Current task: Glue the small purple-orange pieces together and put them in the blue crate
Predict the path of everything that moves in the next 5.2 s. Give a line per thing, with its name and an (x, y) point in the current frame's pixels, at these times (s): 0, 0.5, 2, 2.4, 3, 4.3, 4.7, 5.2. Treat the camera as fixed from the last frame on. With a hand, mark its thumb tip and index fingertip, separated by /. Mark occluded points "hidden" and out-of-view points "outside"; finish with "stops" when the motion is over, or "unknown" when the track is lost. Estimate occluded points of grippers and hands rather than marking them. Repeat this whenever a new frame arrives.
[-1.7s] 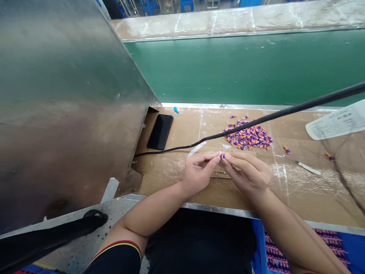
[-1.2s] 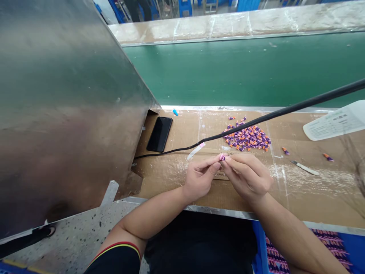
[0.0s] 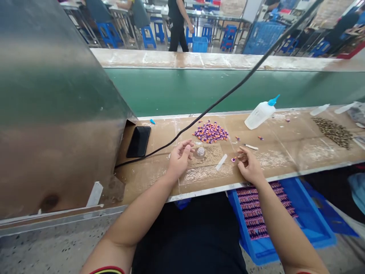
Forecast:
small pink and purple toy piece: (234, 160) (286, 190) hidden hidden hidden hidden hidden hidden
left hand: (191, 144)/(192, 142) (196, 145)/(192, 141) (197, 150)/(196, 146) (197, 149)/(197, 147) (197, 150)/(197, 148) stops
right hand: (238, 160)/(235, 150) (282, 190)/(279, 188) (270, 226)/(276, 226) (275, 224)/(279, 225) (272, 224)/(272, 221) (271, 218)/(266, 213) (266, 213)/(265, 214) (265, 212)/(266, 215)

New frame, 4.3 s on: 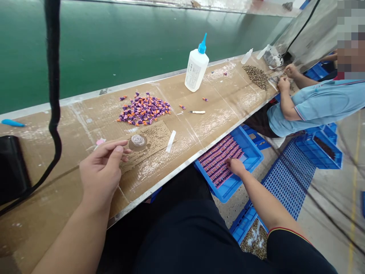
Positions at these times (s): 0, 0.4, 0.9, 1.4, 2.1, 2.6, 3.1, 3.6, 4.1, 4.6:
right hand: (228, 166)/(225, 163) (225, 164)/(225, 165) (224, 163)/(225, 165) (224, 164)/(225, 165) (225, 162)/(226, 163) (229, 164)/(228, 164) (229, 165)/(228, 164) (230, 165)/(228, 164) (232, 168)/(232, 168) (232, 168)/(232, 169)

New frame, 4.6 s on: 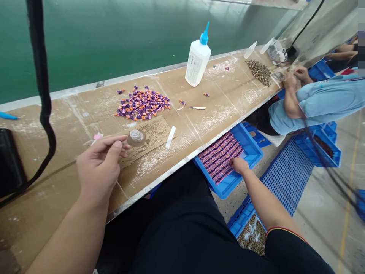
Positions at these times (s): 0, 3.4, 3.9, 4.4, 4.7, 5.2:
small pink piece: hidden hidden hidden hidden (92, 143) (104, 141)
small purple-orange piece: hidden hidden hidden hidden (127, 125) (132, 135)

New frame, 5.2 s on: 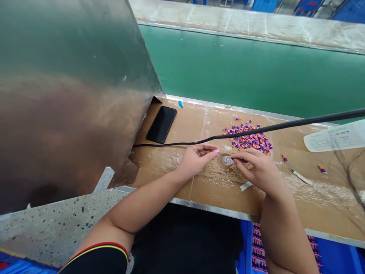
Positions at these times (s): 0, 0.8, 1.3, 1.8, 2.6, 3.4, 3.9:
small pink piece: (217, 151) (219, 153) (218, 154) (221, 153) (220, 156) (221, 156) (250, 148)
small purple-orange piece: (232, 158) (228, 155) (227, 155) (224, 156) (221, 157) (222, 158) (252, 150)
left hand: (223, 153)/(217, 151) (222, 153)/(218, 152) (222, 156)/(222, 156) (223, 156)/(223, 155) (219, 159)/(222, 162) (219, 162)/(224, 161) (216, 155)/(222, 155)
right hand: (236, 159)/(230, 159) (231, 156)/(226, 155) (229, 158)/(226, 155) (225, 159)/(222, 156) (223, 161)/(220, 159) (223, 161)/(219, 158) (252, 152)/(249, 149)

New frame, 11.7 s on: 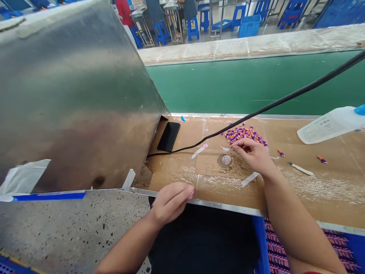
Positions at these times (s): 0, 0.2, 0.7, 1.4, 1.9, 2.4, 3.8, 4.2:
small pink piece: (192, 192) (224, 163) (218, 154) (217, 152) (215, 152) stops
small purple-orange piece: (232, 146) (232, 153) (229, 157) (237, 155) (231, 151) (222, 154) (226, 155) (219, 153)
left hand: (183, 194)/(191, 191) (221, 167)/(225, 165) (218, 155)/(221, 154) (217, 150)/(217, 154) (216, 149)/(217, 154) (216, 156)/(219, 154) (216, 150)/(217, 151) (215, 150)/(216, 150)
right hand: (231, 146)/(232, 149) (231, 152)/(231, 153) (231, 156)/(229, 158) (240, 156)/(238, 158) (232, 153)/(230, 153) (222, 155)/(225, 155) (229, 155)/(225, 157) (221, 155)/(217, 154)

